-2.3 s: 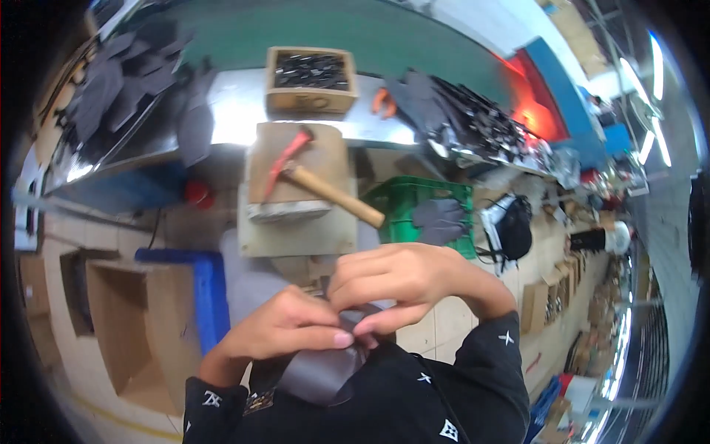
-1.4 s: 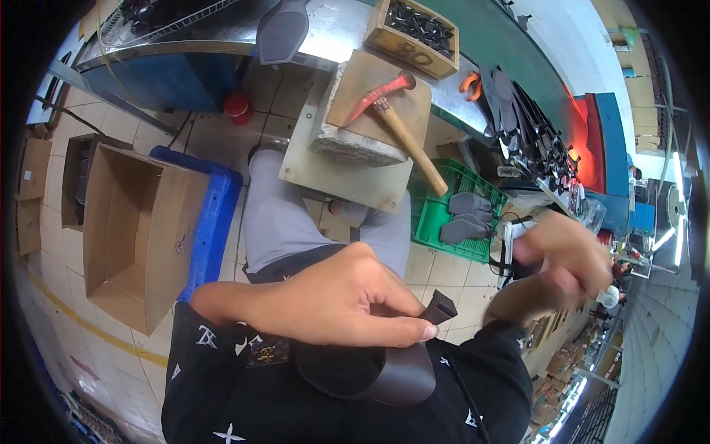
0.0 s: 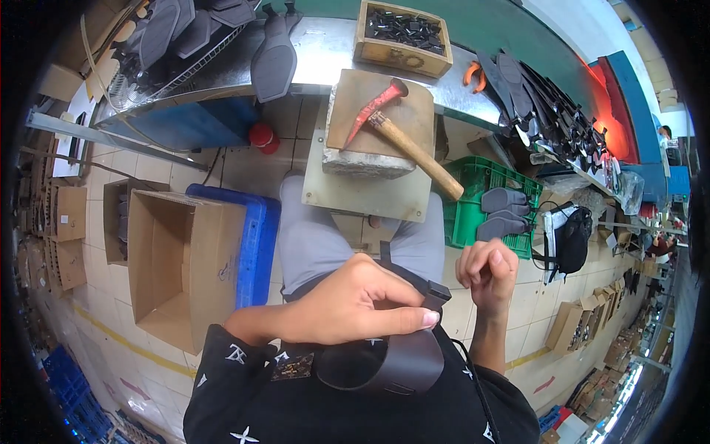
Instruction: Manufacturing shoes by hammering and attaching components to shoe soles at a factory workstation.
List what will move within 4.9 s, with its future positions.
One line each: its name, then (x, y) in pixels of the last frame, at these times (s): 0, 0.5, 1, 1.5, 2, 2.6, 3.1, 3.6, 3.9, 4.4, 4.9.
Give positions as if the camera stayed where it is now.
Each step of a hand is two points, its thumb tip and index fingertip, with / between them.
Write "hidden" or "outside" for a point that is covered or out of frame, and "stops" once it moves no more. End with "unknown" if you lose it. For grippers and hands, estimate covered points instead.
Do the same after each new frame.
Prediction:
dark gray heeled shoe sole: (405, 355) (403, 367) (386, 402) (377, 411) (393, 355) (421, 360) (418, 367) (419, 389) (421, 348) (289, 68) (312, 53)
dark gray heeled shoe sole: hidden hidden hidden hidden hidden hidden hidden hidden hidden (532, 95) (552, 21)
left hand: (424, 323)/(411, 325) (422, 337)/(415, 337) (402, 382)/(411, 376) (382, 386)/(391, 379) (408, 324)/(413, 316) (461, 309)/(457, 333) (466, 315)/(462, 340) (468, 344)/(472, 350) (452, 305)/(454, 317) (289, 26)/(280, 6) (470, 52)/outside
right hand: (497, 245)/(487, 277) (461, 329)/(434, 290) (435, 370)/(423, 343) (414, 375)/(412, 346) (433, 333)/(397, 280) (501, 281)/(441, 288) (495, 297)/(448, 288) (474, 353)/(459, 319) (488, 319)/(453, 256) (539, 131)/(536, 137) (569, 31)/(555, 32)

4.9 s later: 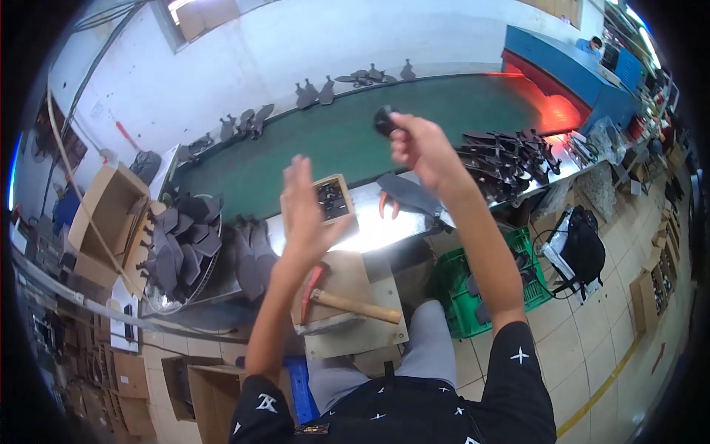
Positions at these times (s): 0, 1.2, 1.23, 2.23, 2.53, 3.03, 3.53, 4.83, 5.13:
red-headed hammer with wooden handle: (339, 303) (479, 324) (483, 326) (426, 263) (398, 266) (343, 229) (325, 261) (387, 256) (363, 268)
dark gray heeled shoe sole: (387, 122) (330, 291) (333, 292) (298, 292) (298, 292) (330, 320) (330, 328) (329, 324) (326, 331)
small black heel tip: hidden hidden hidden (342, 292) (350, 291) (325, 256) hidden (326, 270) (327, 283)
left hand: (344, 214)/(306, 165) (324, 289)/(311, 267) (326, 278)/(314, 256) (327, 301)/(337, 285) (331, 283)/(294, 255) (330, 266)/(326, 256) (332, 276)/(321, 268) (336, 286)/(301, 247) (331, 297)/(328, 282)
right hand: (399, 119)/(394, 130) (462, 336)/(467, 325) (466, 339)/(471, 331) (376, 300)/(371, 273) (356, 299)/(356, 287) (331, 258)/(332, 251) (336, 273)/(329, 263) (366, 300)/(366, 267) (360, 302)/(357, 278)

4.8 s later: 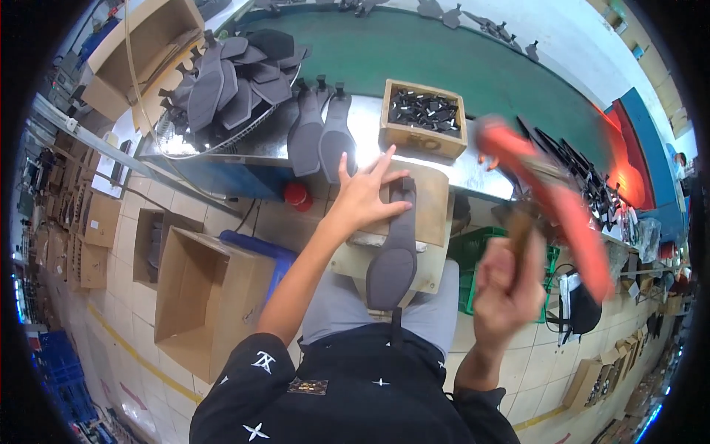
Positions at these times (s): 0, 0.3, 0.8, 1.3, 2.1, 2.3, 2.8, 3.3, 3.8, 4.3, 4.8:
red-headed hammer with wooden handle: (530, 216) (473, 207) (407, 233) (407, 233) (407, 233) (407, 233) (407, 233) (407, 233) (456, 272) (498, 296) (559, 238)
dark gray heeled shoe sole: (396, 246) (394, 255) (378, 387) (365, 339) (290, 152) stops
dark gray heeled shoe sole: (515, 163) (515, 163) (515, 163) (515, 163) (525, 146) (531, 153) (547, 172) (534, 228) (426, 251) (442, 264) (442, 264)
small black heel tip: (407, 183) (408, 198) (411, 334) hidden hidden hidden hidden hidden hidden hidden hidden
left hand: (408, 206)/(392, 143) (405, 216)/(408, 197) (402, 360)/(395, 357) (391, 308)/(390, 313) (365, 142)/(372, 120) (382, 149)/(402, 128) (404, 161)/(441, 138) (467, 181)/(458, 114) (407, 199)/(383, 166) (382, 105)/(378, 102) (496, 229)/(484, 237)
right hand: (494, 250)/(515, 216) (462, 243)/(472, 216) (417, 351)/(399, 316) (437, 293)/(431, 264) (512, 166)/(518, 172) (518, 156)/(520, 159) (543, 137)/(541, 142) (496, 255)/(489, 143) (466, 304)/(471, 296) (485, 301)/(483, 299) (515, 246)/(511, 225)

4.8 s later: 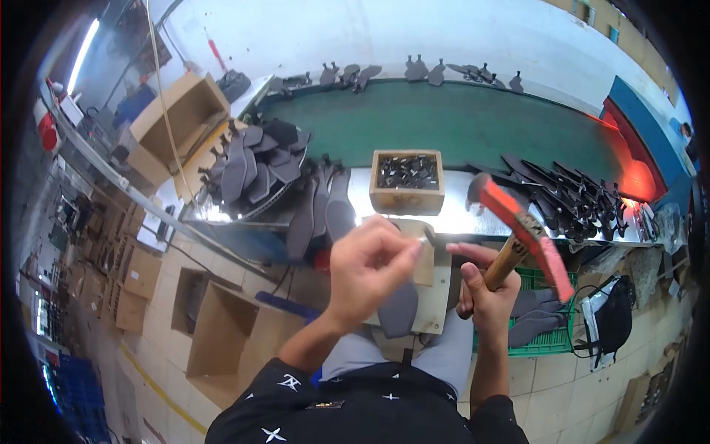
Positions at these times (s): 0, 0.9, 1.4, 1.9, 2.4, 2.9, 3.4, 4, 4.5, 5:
red-headed hammer with wooden handle: (511, 249) (409, 208) (391, 226) (406, 215) (417, 221) (433, 242) (448, 222) (408, 276) stops
dark gray heeled shoe sole: (397, 297) (402, 290) (401, 292) (403, 293) (401, 291) (403, 291) (402, 291) (378, 385) (387, 401) (388, 384)
small black heel tip: (428, 235) (396, 228) (397, 228) (397, 228) (395, 229) (399, 229) (393, 236) (395, 283) (398, 350) (411, 342)
left hand: (417, 247)/(409, 256) (400, 238)/(399, 225) (398, 239)/(392, 227) (399, 238)/(395, 227) (395, 238)/(394, 226) (397, 247)/(386, 214) (388, 247)/(389, 237) (381, 350)/(398, 359) (391, 366)/(406, 386) (402, 361)/(410, 376)
right hand: (463, 264)/(461, 248) (404, 229)/(403, 221) (407, 236)/(401, 226) (404, 230)/(401, 221) (415, 252)/(420, 229) (420, 267)/(422, 241) (435, 256)/(443, 229) (392, 330)/(374, 336) (412, 334)/(380, 349) (428, 324)/(398, 342)

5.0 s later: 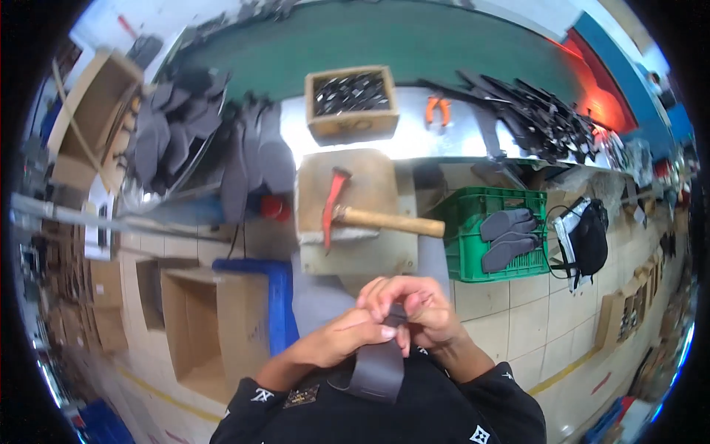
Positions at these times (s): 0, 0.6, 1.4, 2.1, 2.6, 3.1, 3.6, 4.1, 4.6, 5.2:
red-headed hammer with wooden handle: (369, 219) (369, 219) (371, 213) (508, 292) (482, 203) (472, 226) (364, 138) (343, 164) (376, 176) (450, 172)
dark gray heeled shoe sole: (378, 361) (274, 166) (256, 157) stops
dark gray heeled shoe sole: hidden (475, 90) (287, 275) (338, 245) (338, 245) (338, 245) (351, 244) stops
small black heel tip: hidden hidden hidden hidden (388, 182) (391, 248) (345, 164) hidden hidden (339, 176)
left hand: (390, 335)/(402, 348) (273, 160)/(270, 150) (313, 212)/(307, 193) (326, 90)/(329, 89) (375, 186)/(367, 186) (367, 258)/(361, 234) (345, 178)/(340, 164) (345, 184)/(338, 168) (344, 186)/(343, 171) (349, 199)/(317, 148)
right hand: (417, 293)/(380, 314) (496, 107)/(501, 94) (406, 237)/(402, 205) (490, 295)/(484, 293) (446, 234)/(434, 205) (400, 259)/(403, 241) (354, 169)/(355, 158) (353, 179)/(346, 163) (384, 221)/(385, 184) (421, 229)/(423, 185)

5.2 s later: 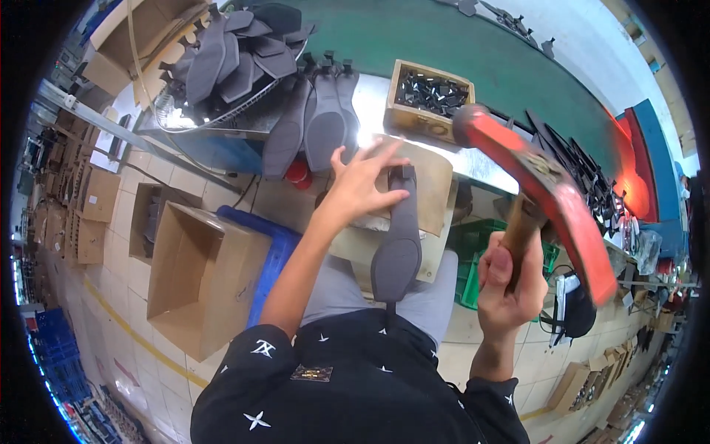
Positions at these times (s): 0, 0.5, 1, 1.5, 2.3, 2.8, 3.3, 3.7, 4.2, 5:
red-headed hammer with wooden handle: (528, 211) (415, 200) (405, 225) (405, 225) (405, 225) (405, 225) (405, 225) (408, 230) (498, 315) (501, 300)
dark gray heeled shoe sole: (398, 239) (394, 342) (387, 373) (393, 385) (407, 364) (377, 199) (351, 108) stops
dark gray heeled shoe sole: (538, 173) (538, 173) (538, 173) (538, 173) (538, 173) (538, 173) (524, 126) (376, 231) (400, 227) (400, 227)
small black heel tip: (407, 171) (422, 278) (435, 324) (440, 351) hidden hidden hidden hidden hidden hidden
left hand: (408, 196)/(395, 137) (414, 303)/(408, 299) (417, 352)/(426, 340) (423, 368)/(437, 373) (437, 335)/(451, 325) (364, 179)/(368, 150) (469, 161)/(466, 95) (394, 181)/(357, 129) (417, 94)/(422, 87) (425, 98)/(421, 89)
right hand: (489, 251)/(508, 214) (436, 230)/(435, 199) (464, 325)/(412, 328) (473, 352)/(415, 352) (443, 320)/(435, 302) (542, 206)/(560, 207) (553, 123)/(529, 114) (425, 266)/(442, 236) (474, 328)/(475, 324) (475, 284)/(477, 274)

